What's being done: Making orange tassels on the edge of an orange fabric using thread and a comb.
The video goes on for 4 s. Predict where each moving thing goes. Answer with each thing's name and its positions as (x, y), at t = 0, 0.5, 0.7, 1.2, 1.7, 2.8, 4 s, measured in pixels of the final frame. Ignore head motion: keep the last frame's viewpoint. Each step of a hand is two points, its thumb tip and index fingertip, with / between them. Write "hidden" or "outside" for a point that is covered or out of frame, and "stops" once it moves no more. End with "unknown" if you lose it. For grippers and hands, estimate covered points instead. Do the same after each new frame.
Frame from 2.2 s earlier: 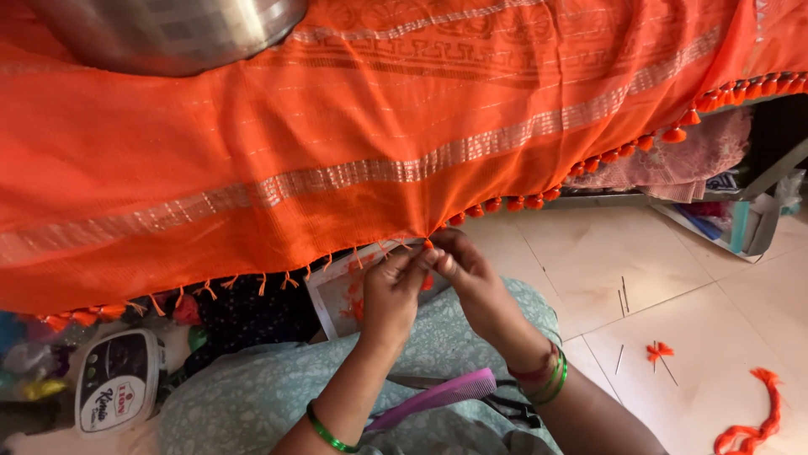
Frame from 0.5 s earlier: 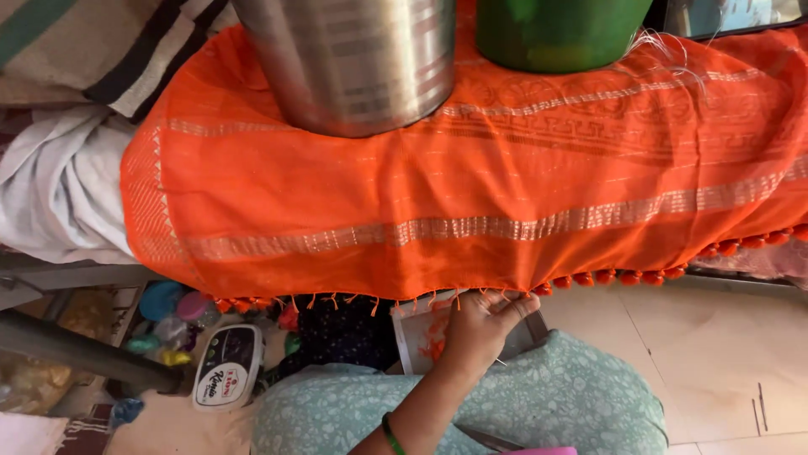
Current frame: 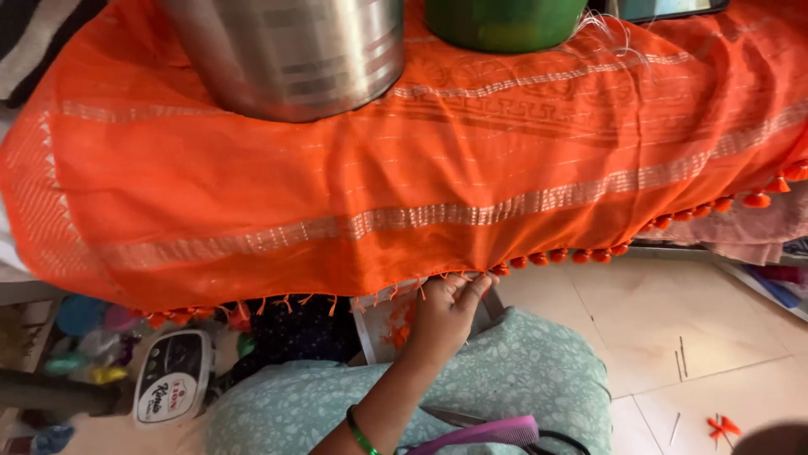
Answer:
orange thread tassel: (487, 278) (483, 289) (486, 289) (494, 295) (477, 288) (485, 297) (490, 297)
thin metallic thread strand: (601, 28) (605, 84) (607, 108) (491, 319) (552, 303) (489, 339) (497, 326)
left hand: (488, 279)/(492, 280) (487, 292)/(492, 289) (487, 289)/(491, 288) (491, 293)/(500, 293) (464, 276)/(474, 275) (480, 283)/(491, 287) (491, 293)/(497, 297)

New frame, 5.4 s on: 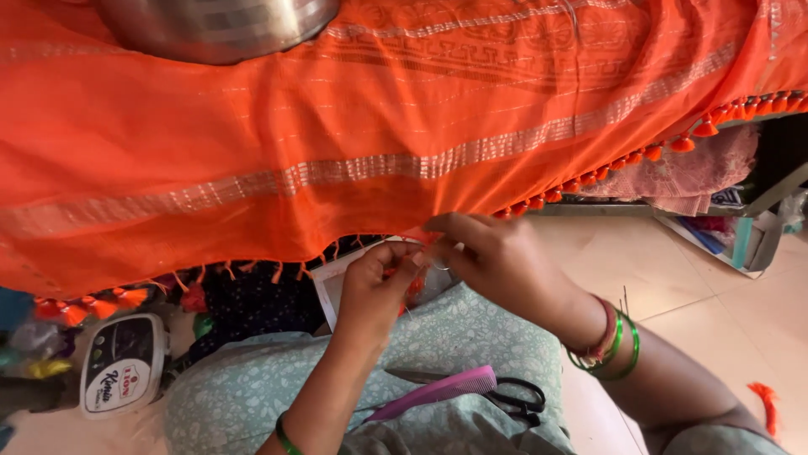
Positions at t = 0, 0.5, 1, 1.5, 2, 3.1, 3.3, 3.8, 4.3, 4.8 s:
orange thread tassel: (415, 278) (417, 276) (411, 293) (416, 271) (418, 276) (422, 269) (422, 269) (418, 275) (422, 262) (428, 254)
thin metallic thread strand: (432, 257) (432, 259) (413, 258) (434, 259) (434, 252) (441, 245) (436, 243) (429, 238) (427, 241) (442, 249)
left hand: (417, 257)/(421, 254) (420, 259)/(423, 254) (416, 258)/(411, 252) (423, 252)/(421, 251) (428, 259)/(428, 253) (431, 252)/(432, 247) (434, 253)/(429, 247) (415, 240)/(416, 249) (423, 248)/(415, 250) (440, 262)/(437, 255)
right hand: (435, 249)/(428, 231) (455, 272)/(445, 268) (426, 244)/(408, 236) (436, 246)/(427, 232) (457, 269)/(446, 261) (451, 243)/(450, 239) (448, 246)/(444, 245) (439, 242)/(438, 246) (438, 243)/(436, 240) (456, 258)/(456, 250)

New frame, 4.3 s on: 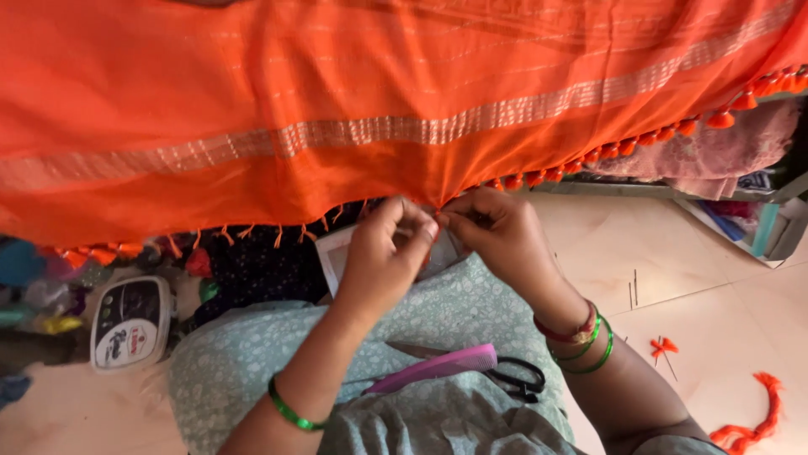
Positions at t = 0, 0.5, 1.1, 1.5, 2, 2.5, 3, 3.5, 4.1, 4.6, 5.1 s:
orange thread tassel: (431, 240) (437, 232) (434, 264) (423, 252) (436, 264) (434, 256) (447, 237) (438, 247) (434, 233) (423, 238) (419, 246)
thin metallic thread strand: (437, 219) (452, 228) (429, 220) (443, 222) (454, 236) (461, 233) (458, 230) (454, 227) (454, 229) (444, 226) (447, 226)
left hand: (433, 226)/(424, 227) (450, 241)/(447, 233) (437, 239)/(435, 239) (441, 238)/(439, 236) (447, 244)/(447, 242) (459, 256)/(457, 246) (439, 239)/(455, 209) (441, 229)/(432, 230) (439, 233)/(435, 234) (442, 236)/(440, 232) (429, 235)/(419, 228)
right hand: (448, 221)/(446, 218) (467, 237)/(467, 229) (461, 243)/(440, 222) (464, 232)/(453, 222) (461, 253)/(459, 231) (469, 221)/(473, 216) (465, 241)/(463, 234) (474, 238)/(463, 229) (478, 237)/(467, 228) (463, 227)/(459, 216) (445, 235)/(436, 219)

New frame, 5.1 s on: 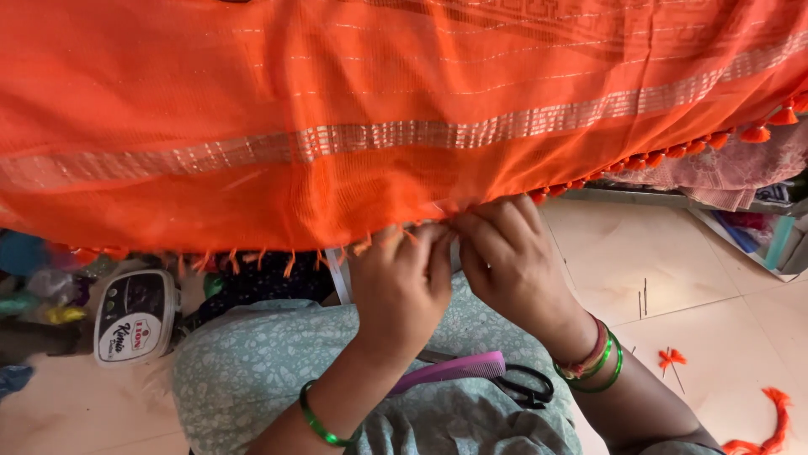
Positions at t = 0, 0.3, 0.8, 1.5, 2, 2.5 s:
orange thread tassel: (436, 246) (434, 252) (440, 252) (457, 256) (462, 255) (457, 245)
thin metallic thread strand: (468, 227) (470, 227) (481, 235) (479, 239) (471, 237) (461, 232)
left hand: (449, 235)/(439, 228) (462, 243)/(457, 239) (466, 245)/(460, 246) (456, 253)/(447, 252) (442, 235)/(452, 230) (442, 215)/(442, 220)
right hand: (466, 236)/(459, 219) (488, 234)/(487, 224) (503, 235)/(502, 225) (495, 235)/(496, 232) (496, 239)/(499, 239) (491, 244)/(492, 247)

